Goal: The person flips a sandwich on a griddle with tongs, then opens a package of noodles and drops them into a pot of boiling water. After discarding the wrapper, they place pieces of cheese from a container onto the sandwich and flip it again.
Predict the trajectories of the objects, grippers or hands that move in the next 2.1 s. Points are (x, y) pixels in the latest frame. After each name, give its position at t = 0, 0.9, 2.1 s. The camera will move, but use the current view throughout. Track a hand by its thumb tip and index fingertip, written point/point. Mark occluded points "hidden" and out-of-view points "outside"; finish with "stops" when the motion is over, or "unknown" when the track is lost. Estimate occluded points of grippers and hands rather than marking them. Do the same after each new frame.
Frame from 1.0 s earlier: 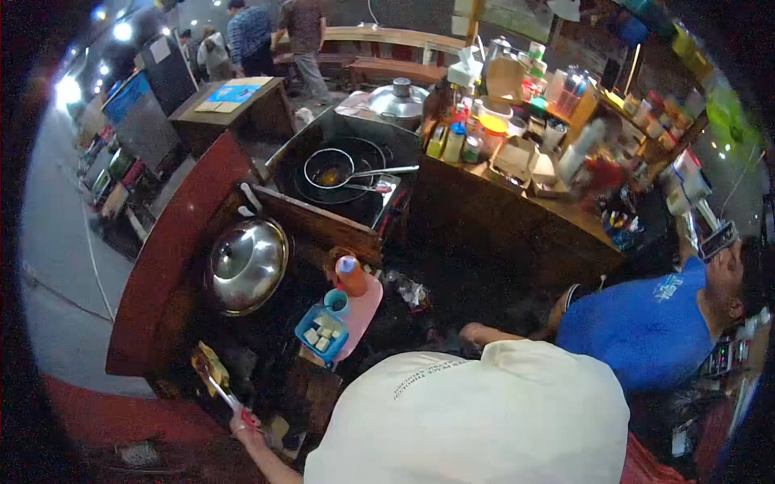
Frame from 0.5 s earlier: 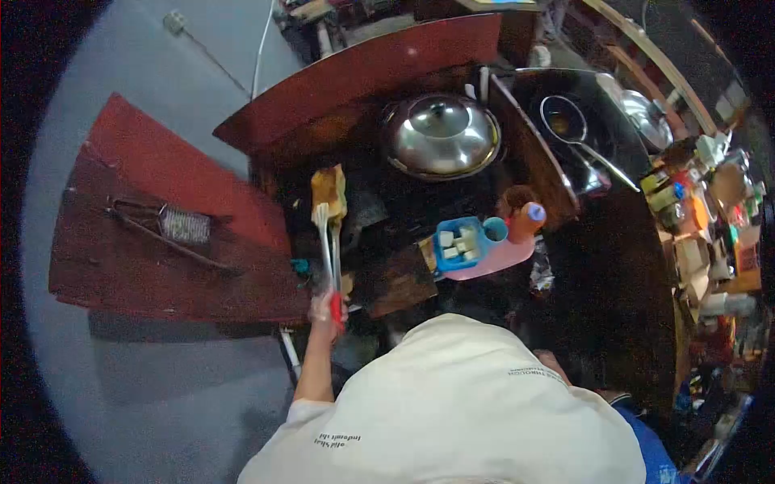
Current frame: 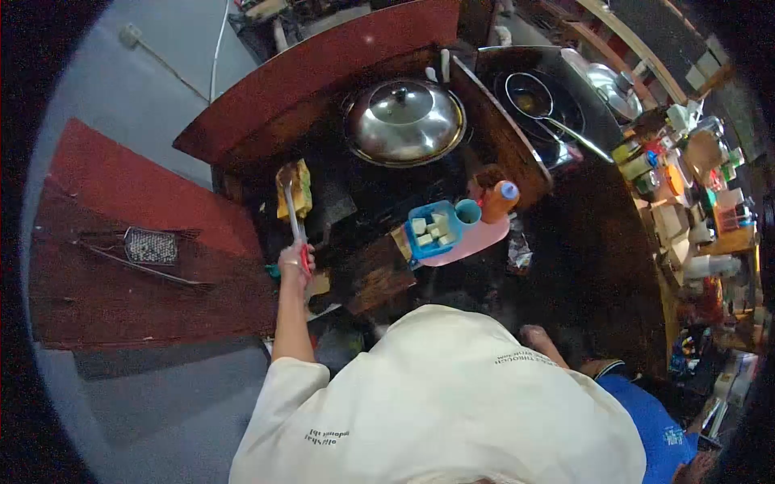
metal tongs with red handle: (298, 230) (289, 267) (296, 219)
left hand: (295, 238)/(305, 245) (288, 315)/(273, 301) (294, 235)/(299, 240)
right hand: (521, 340)/(519, 335) (524, 317)/(525, 316) (530, 338)/(527, 335)

